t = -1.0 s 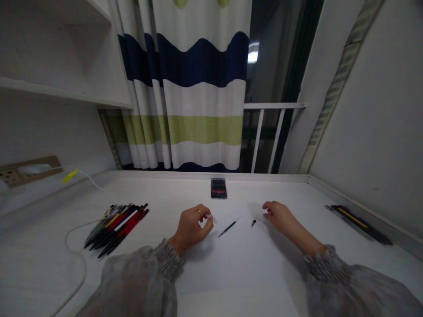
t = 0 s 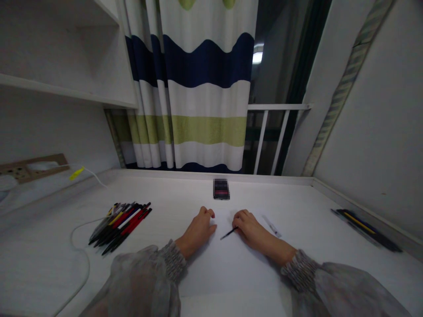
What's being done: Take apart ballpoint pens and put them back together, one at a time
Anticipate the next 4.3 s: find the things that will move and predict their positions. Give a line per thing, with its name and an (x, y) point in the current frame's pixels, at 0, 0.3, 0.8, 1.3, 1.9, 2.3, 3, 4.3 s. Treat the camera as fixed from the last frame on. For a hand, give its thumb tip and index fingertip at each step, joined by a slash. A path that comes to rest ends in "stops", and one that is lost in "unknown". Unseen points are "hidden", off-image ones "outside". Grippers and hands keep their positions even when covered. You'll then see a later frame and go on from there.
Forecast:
black ink refill: (232, 231) (233, 230) (240, 219) (236, 237) (240, 241) stops
left hand: (213, 225)/(215, 219) (226, 234)/(223, 229) (220, 228)/(223, 228) (227, 236)/(231, 241) (226, 239)/(231, 234) (226, 240)/(231, 233) (228, 239)/(232, 230) (208, 213)/(209, 214)
right hand: (236, 229)/(232, 230) (236, 228)/(232, 231) (246, 222)/(240, 221) (237, 237)/(232, 236) (253, 216)/(254, 220) (253, 221)/(256, 224) (257, 226)/(257, 225) (266, 214)/(269, 219)

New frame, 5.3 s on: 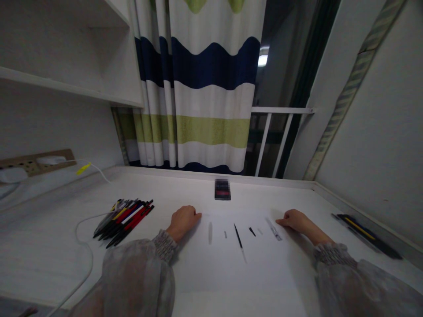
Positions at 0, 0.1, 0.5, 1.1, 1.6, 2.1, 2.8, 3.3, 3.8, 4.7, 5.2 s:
black ink refill: (240, 241) (240, 241) (240, 241) (238, 237) (237, 238) (232, 232) (230, 234) (232, 231) (232, 230) (228, 233) (234, 224)
translucent lower pen barrel: (210, 232) (210, 232) (210, 232) hidden hidden hidden hidden hidden hidden (213, 208) (223, 220)
small metal spring: (225, 234) (225, 234) (225, 234) hidden hidden (222, 213) (224, 217) (226, 216) (226, 214) (219, 218) hidden
left hand: (200, 214)/(195, 218) (199, 217)/(194, 220) (200, 216)/(194, 219) (231, 233)/(223, 232) (225, 233)/(227, 237) (223, 209)/(222, 210) (225, 210)/(223, 214) (224, 209)/(226, 210) (215, 221)/(210, 224) (215, 201)/(213, 209) (228, 221)/(223, 219)
right hand: (278, 220)/(283, 225) (278, 220)/(284, 226) (278, 218)/(285, 223) (239, 242)/(241, 243) (241, 242)/(239, 239) (234, 239)/(233, 238) (234, 242)/(233, 241) (231, 236)/(234, 239) (231, 235)/(233, 238) (232, 240)/(229, 243) (238, 224)/(235, 221)

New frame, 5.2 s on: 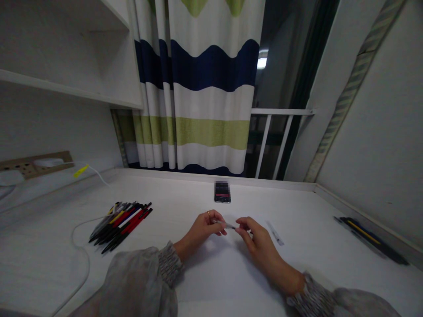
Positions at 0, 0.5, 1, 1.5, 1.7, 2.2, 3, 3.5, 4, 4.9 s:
black ink refill: (234, 228) (225, 222) (217, 217) (220, 216) (220, 217) (222, 219) (220, 218) (223, 220) hidden hidden
translucent lower pen barrel: (223, 224) (218, 223) (214, 223) (215, 225) (215, 225) (217, 227) (215, 226) (217, 229) stops
black pen plunger: hidden hidden (253, 235) (253, 235) (253, 235) (251, 235) (233, 229) (233, 229) (233, 232) (230, 228)
small white pen cam: hidden hidden (261, 235) hidden hidden hidden hidden (235, 231) (236, 233) hidden
left hand: (228, 225)/(223, 223) (230, 243)/(237, 240) (223, 222)/(222, 216) (225, 225)/(225, 223) (225, 225)/(225, 224) (227, 227)/(227, 226) (230, 228)/(230, 227) (232, 231)/(233, 231) (232, 234)/(234, 236) (234, 236)/(235, 240)
right hand: (238, 229)/(235, 225) (234, 235)/(234, 230) (254, 213)/(253, 218) (264, 233)/(262, 236) (259, 231)/(256, 232) (259, 237)/(252, 237) (239, 232)/(238, 235) (238, 232)/(236, 231) (239, 233)/(235, 235) (234, 241)/(233, 241)

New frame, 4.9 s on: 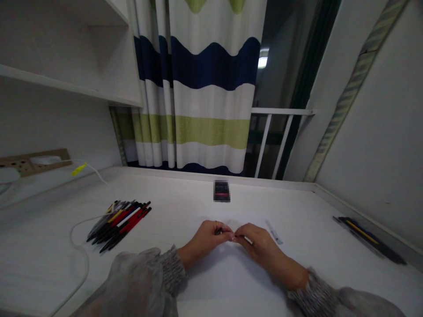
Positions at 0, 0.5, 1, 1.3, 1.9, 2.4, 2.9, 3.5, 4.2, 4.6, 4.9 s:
black ink refill: hidden (219, 217) (218, 216) (221, 218) hidden hidden (229, 230) (230, 233) stops
translucent lower pen barrel: (217, 231) (214, 224) (213, 224) (214, 227) (217, 227) (220, 229) (223, 230) (226, 233) stops
clear upper pen barrel with clip: (274, 232) (257, 231) (243, 229) (240, 232) (231, 230) (240, 222) (244, 231) (240, 235) stops
left hand: (233, 236)/(235, 239) (228, 227)/(229, 228) (227, 226)/(228, 225) (229, 229)/(230, 228) (232, 234)/(232, 221) (226, 224)/(221, 226) (223, 235)/(227, 229) (225, 238)/(226, 234) (222, 240)/(229, 226) stops
right hand: (234, 240)/(233, 240) (270, 225)/(272, 227) (242, 231)/(241, 233) (240, 234)/(239, 236) (237, 233)/(235, 235) (242, 226)/(240, 225) (240, 231)/(236, 231) (238, 236)/(234, 236) (237, 236)/(234, 238) (238, 239)/(237, 238) (238, 240)/(234, 231)

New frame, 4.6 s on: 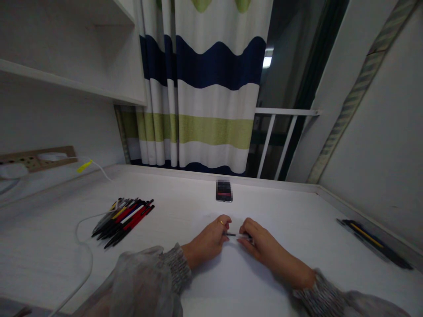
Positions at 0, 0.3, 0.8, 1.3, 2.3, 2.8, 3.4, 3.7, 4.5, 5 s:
translucent lower pen barrel: (228, 234) (228, 234) (229, 233) (228, 234) (225, 224) (226, 227) (225, 227) (227, 227) (277, 234) (276, 236)
clear upper pen barrel with clip: (244, 237) (244, 237) (245, 235) (245, 236) (241, 225) (240, 227) (241, 227) (242, 228) (290, 211) (290, 213)
left hand: (225, 241)/(233, 226) (224, 240)/(232, 227) (224, 239)/(231, 226) (224, 240)/(231, 227) (223, 230)/(224, 223) (222, 231)/(221, 229) (222, 229)/(220, 227) (225, 230)/(221, 229) (219, 229)/(210, 214) (224, 236)/(216, 218)
right hand: (241, 239)/(239, 238) (240, 240)/(236, 230) (241, 239)/(234, 230) (240, 238)/(233, 227) (248, 227)/(243, 227) (245, 228)/(241, 229) (245, 229)/(241, 226) (247, 227)/(243, 223) (293, 196)/(286, 200) (288, 200)/(286, 201)

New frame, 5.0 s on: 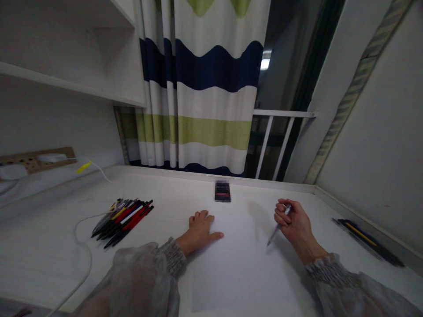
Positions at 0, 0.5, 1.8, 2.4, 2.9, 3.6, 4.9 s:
translucent lower pen barrel: (273, 235) (272, 235) (249, 212) (229, 210) (222, 216) stops
clear upper pen barrel with clip: (286, 212) (286, 212) (270, 214) (243, 206) (234, 207) (233, 206) (241, 207)
black pen plunger: (291, 204) (291, 205) (280, 214) (249, 204) (240, 203) (238, 202) (248, 205)
white sheet of paper: (238, 257) (238, 259) (233, 267) (216, 270) stops
left hand: (223, 236)/(215, 218) (223, 235)/(215, 219) (216, 229)/(214, 218) stops
right hand: (284, 200)/(282, 201) (286, 200)/(282, 202) (260, 208)/(257, 208) (218, 209)/(220, 214) (215, 213)/(218, 219) (215, 214)/(217, 219) (215, 208)/(218, 215)

